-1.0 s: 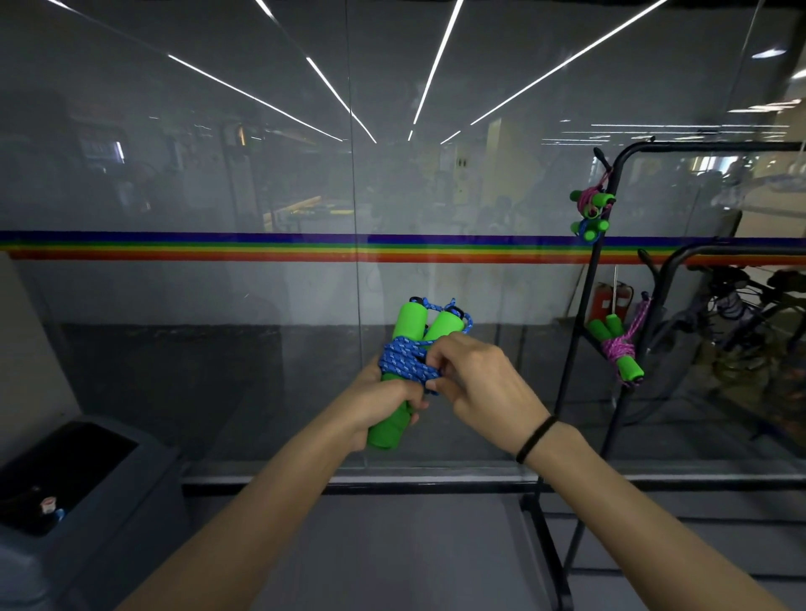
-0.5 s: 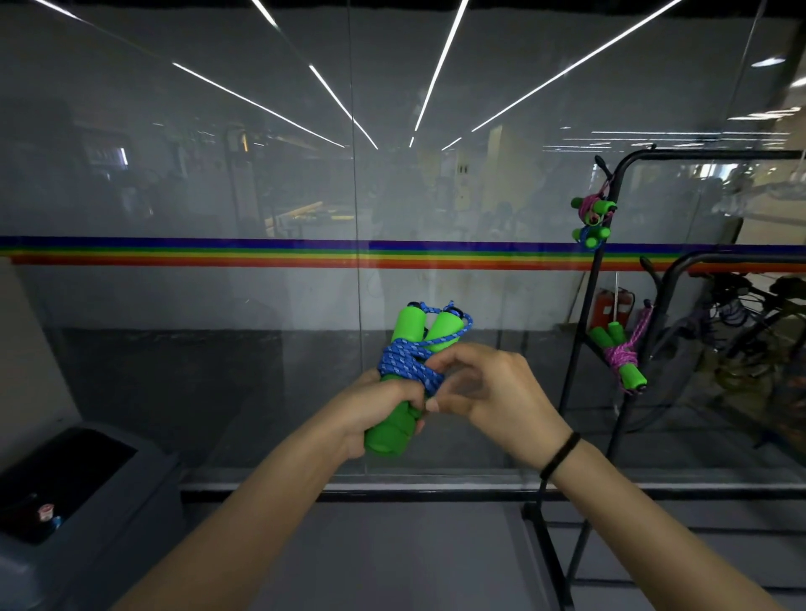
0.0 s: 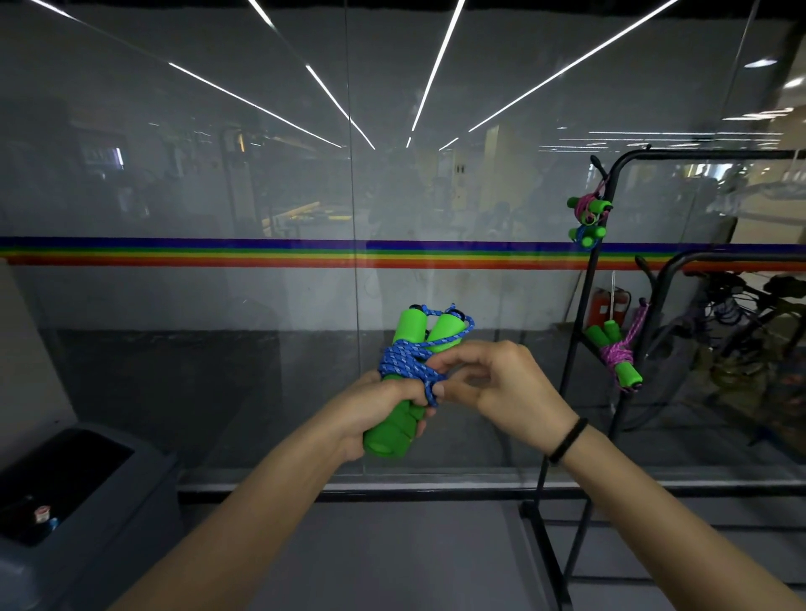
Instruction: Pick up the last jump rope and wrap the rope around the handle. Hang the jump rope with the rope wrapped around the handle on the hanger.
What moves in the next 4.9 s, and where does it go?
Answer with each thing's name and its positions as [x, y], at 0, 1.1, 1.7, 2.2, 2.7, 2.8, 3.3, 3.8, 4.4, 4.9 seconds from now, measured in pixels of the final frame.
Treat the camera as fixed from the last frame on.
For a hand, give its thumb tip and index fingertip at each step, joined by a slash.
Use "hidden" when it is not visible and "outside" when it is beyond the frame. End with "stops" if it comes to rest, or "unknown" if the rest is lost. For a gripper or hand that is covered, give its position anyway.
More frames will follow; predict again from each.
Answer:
blue jump rope with green handles: [411, 368] [422, 375] [421, 387] [418, 393] [410, 381] [408, 382] [401, 383] [414, 388] [559, 383] [614, 310]
left hand: [432, 402]/[442, 394] [441, 402]/[447, 404] [435, 415]/[447, 409] [435, 402]/[446, 417] [436, 422]/[432, 412] [434, 429]/[432, 414] [424, 426]/[443, 413] [447, 408]/[435, 381] [567, 353]/[544, 329] [615, 276]/[611, 277]
right hand: [433, 390]/[425, 367] [440, 367]/[439, 353] [439, 396]/[441, 390] [441, 388]/[438, 397] [438, 363]/[439, 367] [439, 357]/[442, 360] [468, 338]/[470, 342] [433, 341]/[433, 348] [574, 323]/[573, 325] [630, 265]/[625, 267]

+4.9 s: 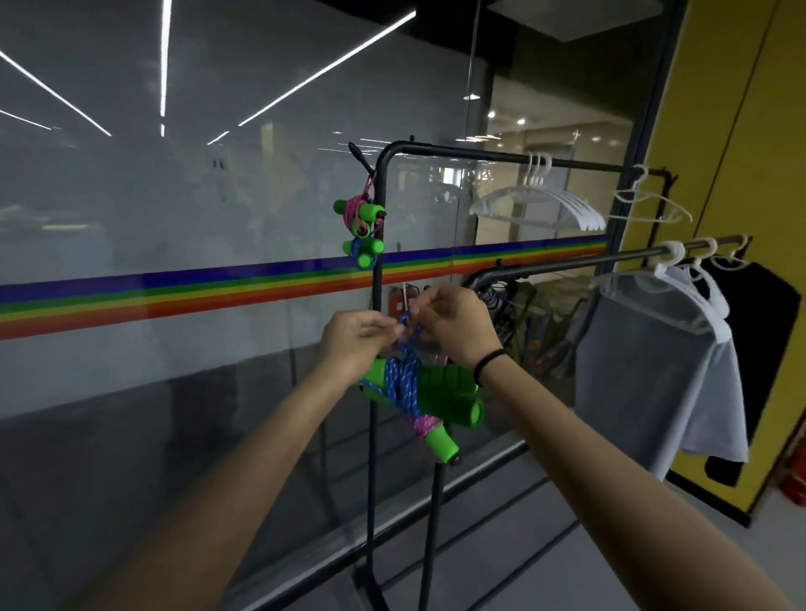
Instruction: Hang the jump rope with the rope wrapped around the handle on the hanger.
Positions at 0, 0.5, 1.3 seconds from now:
blue jump rope with green handles: [411, 385] [421, 354] [421, 361]
left hand: [402, 328]/[398, 328] [430, 313]/[437, 309] [426, 318]/[431, 316]
right hand: [420, 309]/[414, 314] [457, 298]/[457, 303] [458, 321]/[454, 323]

